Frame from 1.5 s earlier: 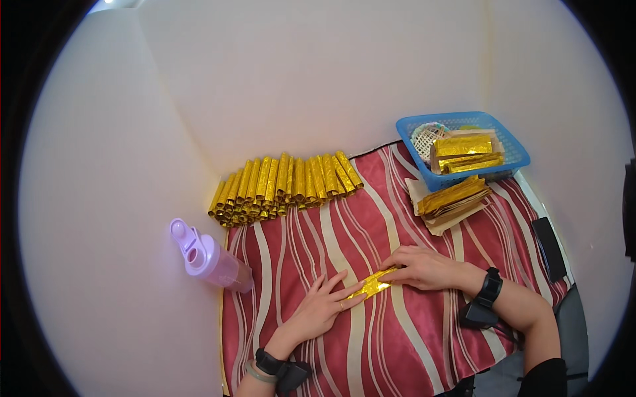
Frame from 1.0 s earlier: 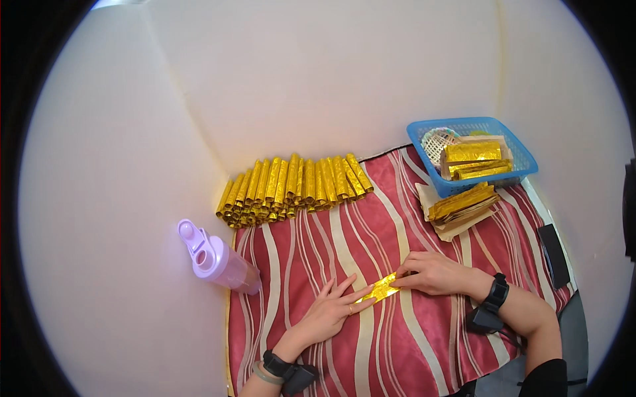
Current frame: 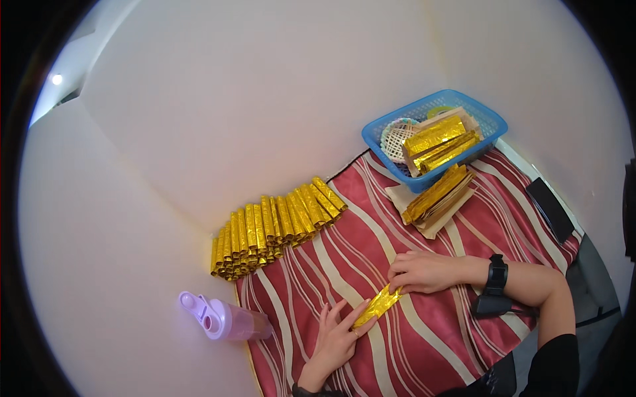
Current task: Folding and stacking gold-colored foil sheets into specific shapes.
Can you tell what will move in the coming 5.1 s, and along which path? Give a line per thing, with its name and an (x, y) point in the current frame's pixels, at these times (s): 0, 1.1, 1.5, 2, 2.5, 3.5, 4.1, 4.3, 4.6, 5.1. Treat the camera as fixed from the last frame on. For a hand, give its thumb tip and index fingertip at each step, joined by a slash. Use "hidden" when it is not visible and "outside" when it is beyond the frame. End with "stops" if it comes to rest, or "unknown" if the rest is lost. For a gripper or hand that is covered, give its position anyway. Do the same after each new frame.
left hand: (350, 334)/(376, 317) (358, 329)/(373, 318) (365, 327)/(371, 312) (368, 328)/(374, 317) (369, 325)/(375, 314) (363, 335)/(372, 316) unknown
right hand: (402, 296)/(393, 292) (407, 301)/(382, 301) (405, 304)/(379, 301) (403, 316)/(378, 306) (413, 333)/(380, 307) (418, 321)/(390, 280) (417, 329)/(393, 281) (402, 336)/(381, 287) (401, 334)/(376, 290) (407, 332)/(378, 294)

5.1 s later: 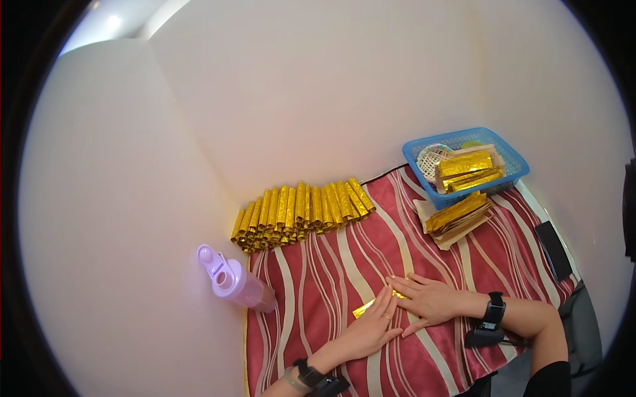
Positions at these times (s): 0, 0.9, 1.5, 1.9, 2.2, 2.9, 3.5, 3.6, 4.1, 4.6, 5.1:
left hand: (397, 330)/(394, 295) (380, 346)/(372, 311) (370, 332)/(371, 311) (361, 314)/(362, 308) (349, 297)/(348, 294) (363, 323)/(362, 317) (364, 325)/(360, 322) stops
right hand: (403, 336)/(386, 293) (406, 333)/(396, 284) (422, 325)/(407, 284) (417, 299)/(413, 290) (413, 297)/(410, 292) (418, 300)/(417, 295) (417, 298)/(418, 292) stops

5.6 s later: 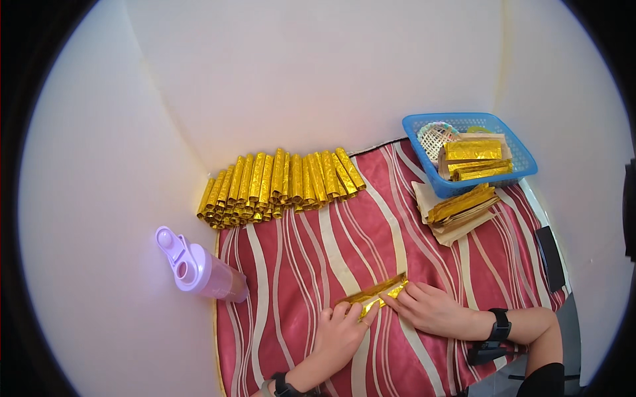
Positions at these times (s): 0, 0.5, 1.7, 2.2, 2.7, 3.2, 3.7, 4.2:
gold foil sheet: (376, 295) (374, 299) (377, 306) (366, 312) stops
left hand: (358, 327)/(376, 305) (344, 338)/(354, 317) (372, 304)/(370, 277) (364, 313)/(380, 294) (339, 331)/(334, 324) (346, 347)/(342, 337) (339, 336)/(339, 329) (339, 336)/(342, 331)
right hand: (411, 311)/(391, 293) (420, 311)/(405, 291) (400, 338)/(385, 332) (402, 296)/(394, 287) (403, 308)/(398, 298) (401, 313)/(401, 304) (395, 307)/(399, 299) (396, 308)/(400, 299)

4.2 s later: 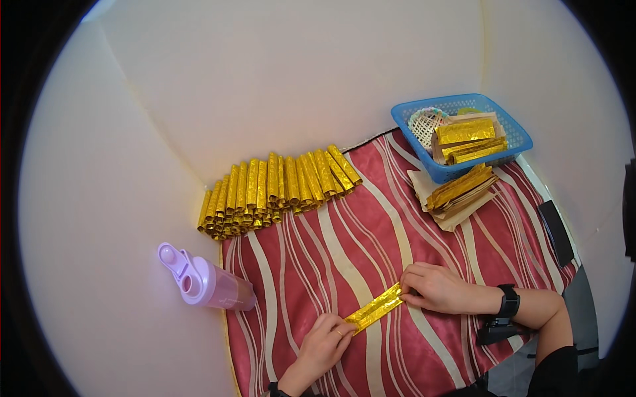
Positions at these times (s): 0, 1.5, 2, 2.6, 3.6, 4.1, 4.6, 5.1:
gold foil sheet: (374, 309) (374, 309) (372, 309) (374, 309) (374, 306) (367, 307) (368, 305) (371, 294)
left hand: (351, 334)/(353, 328) (347, 341)/(372, 318) (342, 347)/(363, 322) (357, 344)/(361, 322) (353, 336)/(352, 327) (344, 321)/(340, 317) (344, 322)/(341, 313) (355, 318)/(355, 312)
right hand: (405, 300)/(409, 290) (399, 353)/(385, 298) (403, 350)/(395, 293) (403, 352)/(400, 292) (412, 306)/(400, 294) (396, 291)/(394, 285) (395, 295)/(392, 286) (404, 286)/(387, 279)

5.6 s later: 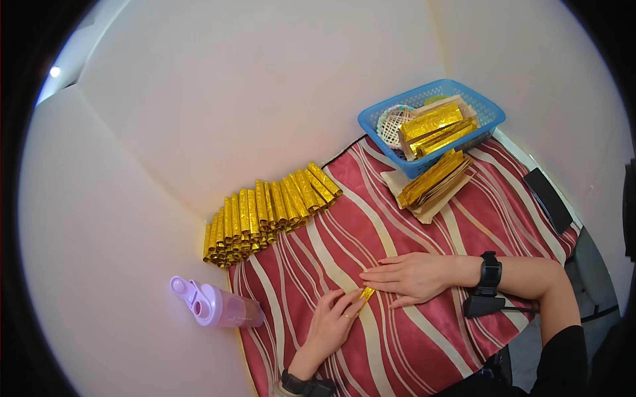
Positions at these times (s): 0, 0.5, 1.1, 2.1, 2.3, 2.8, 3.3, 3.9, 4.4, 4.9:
left hand: (355, 314)/(367, 298) (352, 315)/(368, 294) (355, 313)/(366, 291) (345, 320)/(367, 304) (343, 323)/(367, 306) (346, 334)/(358, 311) (346, 336)/(355, 313) (348, 339)/(356, 315) (348, 341)/(354, 321) (349, 342)/(355, 320)
right hand: (392, 308)/(368, 282) (390, 314)/(365, 280) (397, 318)/(365, 284) (397, 318)/(367, 292) (396, 316)/(367, 288) (394, 308)/(368, 274) (392, 317)/(367, 276) (399, 305)/(375, 269) (382, 352)/(351, 309) (399, 311)/(371, 272)

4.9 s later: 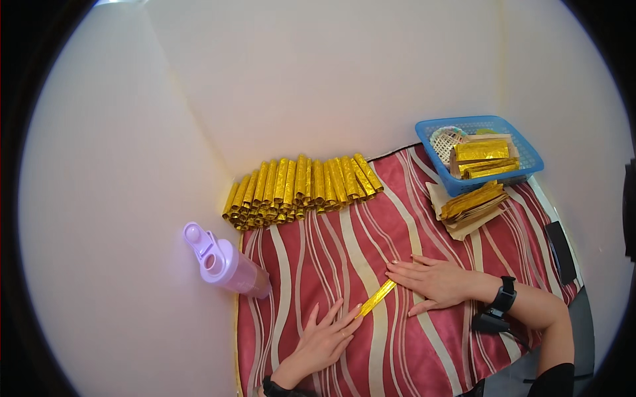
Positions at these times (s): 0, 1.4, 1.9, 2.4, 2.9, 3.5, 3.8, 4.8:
gold foil sheet: (378, 297) (390, 286) (395, 295) (381, 334) (406, 282) (390, 330) (390, 323) (399, 343)
left hand: (349, 337)/(361, 317) (380, 302)/(371, 297) (391, 300)/(389, 299) (397, 306)/(400, 308) (389, 307)/(392, 308) (391, 307)/(390, 294) (386, 300)/(384, 286) (387, 308)/(387, 310)
right hand: (408, 317)/(391, 273) (409, 277)/(405, 272) (407, 287)/(403, 284) (398, 303)/(405, 300) (417, 254)/(418, 260) (399, 299)/(388, 293) (402, 294)/(393, 285) (404, 309)/(398, 307)

